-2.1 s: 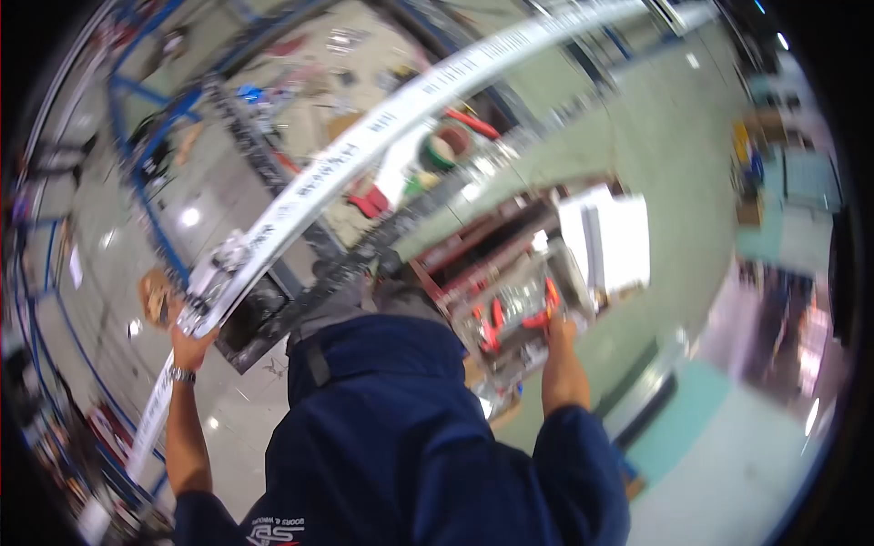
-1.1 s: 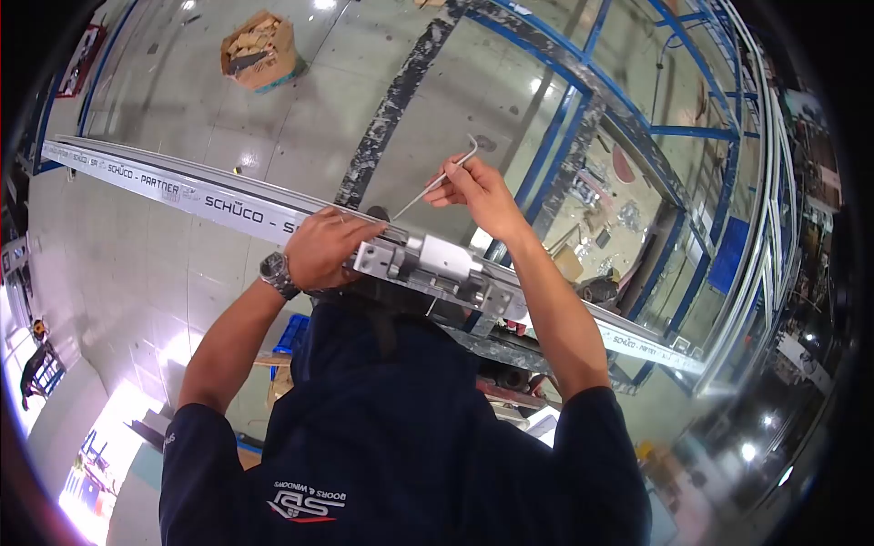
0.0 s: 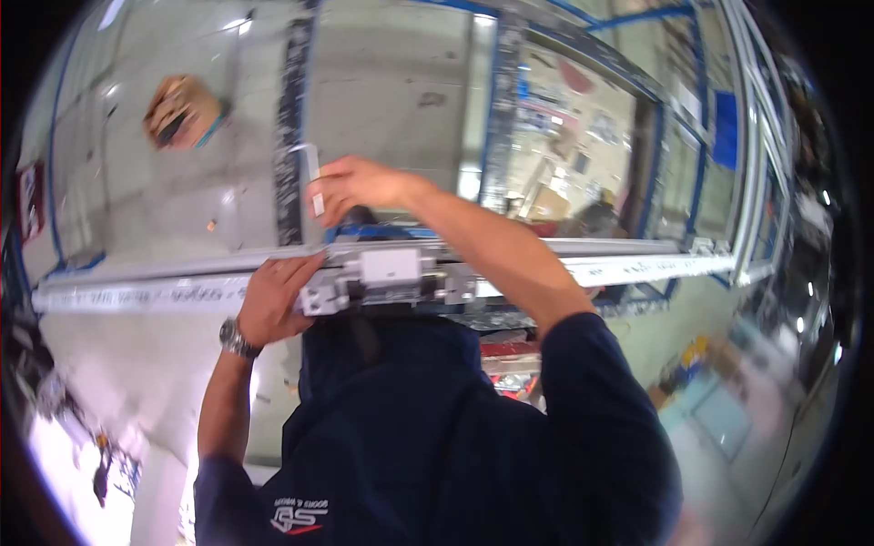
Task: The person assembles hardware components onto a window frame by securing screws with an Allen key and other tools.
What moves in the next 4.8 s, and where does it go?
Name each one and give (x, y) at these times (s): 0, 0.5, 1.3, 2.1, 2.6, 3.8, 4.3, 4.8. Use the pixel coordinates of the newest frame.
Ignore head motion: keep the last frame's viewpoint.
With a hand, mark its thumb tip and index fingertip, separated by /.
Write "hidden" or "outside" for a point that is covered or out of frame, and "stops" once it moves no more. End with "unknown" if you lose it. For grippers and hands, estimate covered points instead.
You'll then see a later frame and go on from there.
left hand: (308, 310)/(323, 255) (330, 236)/(325, 246) (329, 236)/(331, 246) (330, 230)/(332, 242) (329, 225)/(330, 235) (329, 222)/(333, 234) (328, 225)/(322, 236) (332, 221)/(330, 231)
right hand: (312, 187)/(311, 202) (312, 176)/(314, 191) (308, 147)/(319, 152) (310, 186)/(320, 193) (312, 190)/(320, 189) (316, 184)/(313, 187) (315, 184)/(322, 187) (303, 184)/(311, 188)

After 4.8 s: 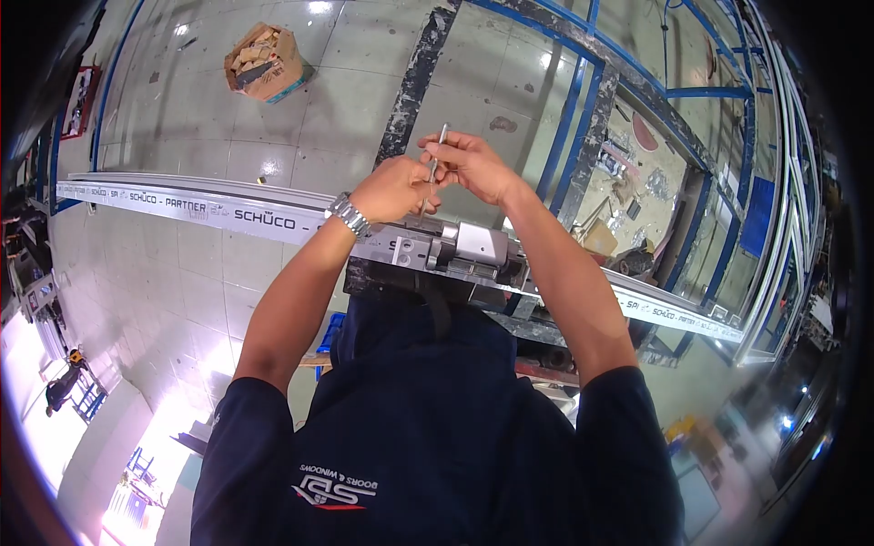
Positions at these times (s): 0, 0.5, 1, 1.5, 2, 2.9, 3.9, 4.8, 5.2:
silver L-shaped Allen key: (434, 164) (433, 165) (497, 148) (540, 196) stops
left hand: (441, 188)/(432, 197) (435, 191)/(429, 200) (498, 169)/(492, 169) (539, 212)/(528, 219) (542, 218)/(528, 226) stops
right hand: (428, 145)/(430, 152) (431, 144)/(430, 152) (503, 124)/(493, 135) (550, 173)/(537, 182) (540, 174)/(539, 184) (540, 178)/(535, 183) (537, 148)/(537, 155) (533, 150)/(540, 165) (545, 153)/(525, 153)

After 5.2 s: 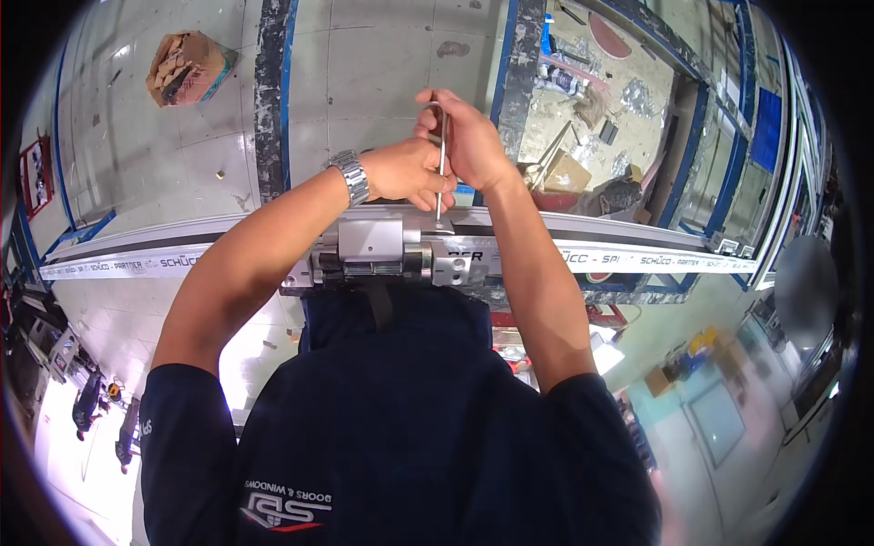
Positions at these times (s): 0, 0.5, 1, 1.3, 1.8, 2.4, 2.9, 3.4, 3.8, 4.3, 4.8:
silver L-shaped Allen key: (442, 157) (444, 160) (446, 161) (445, 160) (444, 159) (442, 159) (445, 157) (443, 149) (444, 157) (443, 163) (670, 531)
right hand: (440, 97)/(415, 103) (455, 117)/(444, 97) (518, 368)/(500, 364) (485, 379)/(464, 375) (488, 382)/(466, 379) (565, 310)/(572, 287) (438, 106)/(427, 103) (438, 90)/(433, 92) (476, 93)/(433, 99) (436, 98)/(427, 117) outside

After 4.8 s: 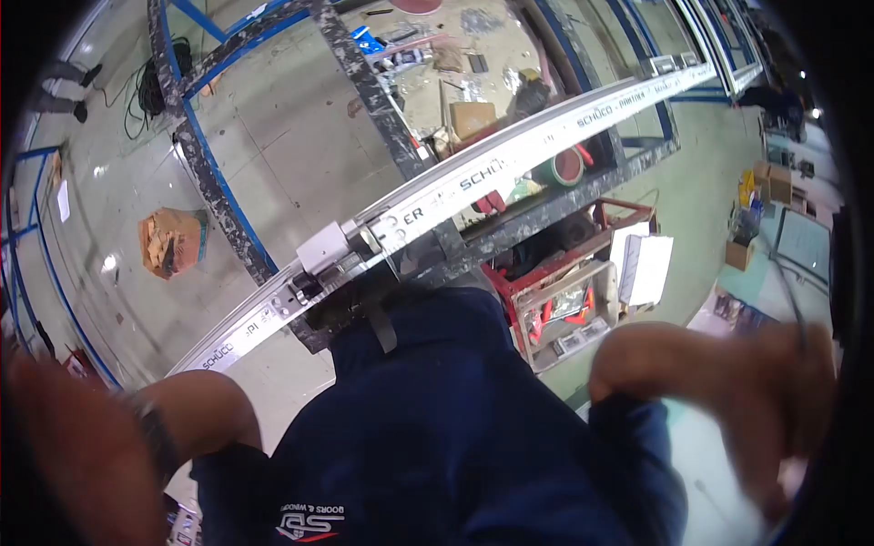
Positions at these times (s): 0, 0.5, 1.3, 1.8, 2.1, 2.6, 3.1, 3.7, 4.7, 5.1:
silver L-shaped Allen key: (789, 293) hidden hidden hidden hidden hidden (587, 316) hidden hidden (586, 322)
clear plastic bag of screws: (565, 303) (565, 303) (565, 303) (565, 303) (565, 303) (565, 303) (569, 302) (553, 332) (545, 325) (560, 330)

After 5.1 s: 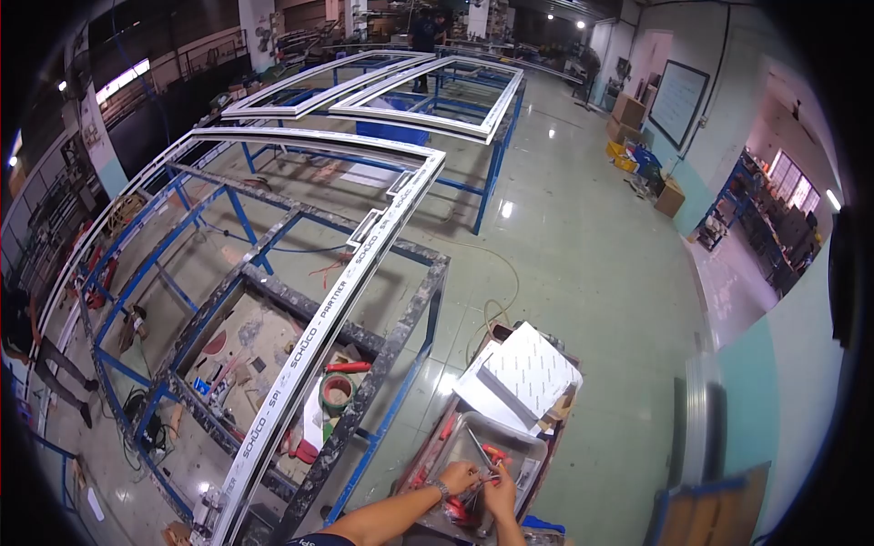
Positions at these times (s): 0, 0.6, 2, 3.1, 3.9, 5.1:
silver L-shaped Allen key: (489, 476) hidden (152, 517) (181, 502) stops
clear plastic bag of screws: (471, 501) (469, 482) hidden hidden hidden hidden
left hand: (480, 475)/(474, 475) (431, 488)/(433, 492) (154, 536)/(158, 535) (196, 522)/(201, 526) stops
right hand: (485, 476)/(490, 469) (475, 476)/(471, 481) (144, 499)/(147, 505) (169, 496)/(178, 500) (177, 503)/(183, 506) (181, 509)/(189, 508)

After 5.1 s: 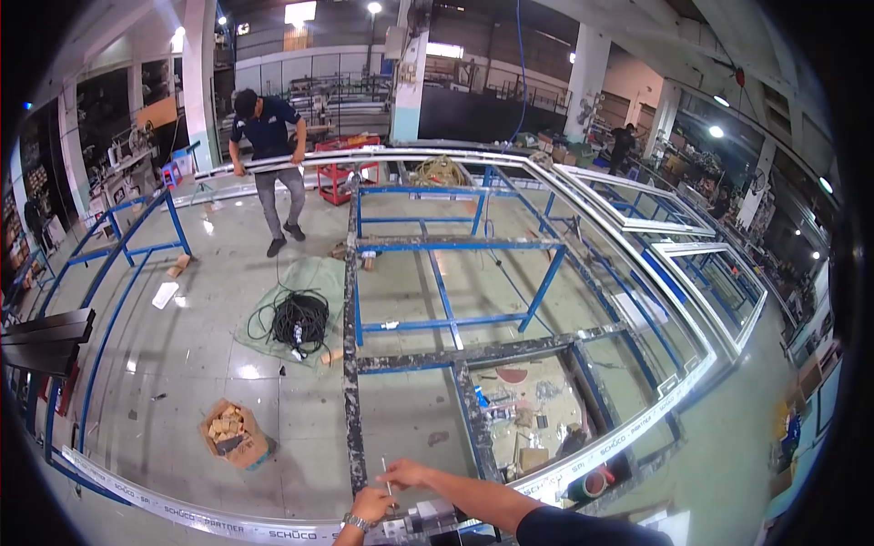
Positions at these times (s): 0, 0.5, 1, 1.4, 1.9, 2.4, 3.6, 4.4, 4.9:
right hand: (377, 478)/(382, 481) (380, 475)/(383, 480) (379, 474)/(384, 478) (378, 474)/(385, 479) (379, 475)/(383, 479) (379, 476)/(382, 480) (376, 459)/(383, 459) (369, 463)/(372, 463) (376, 458)/(378, 468)

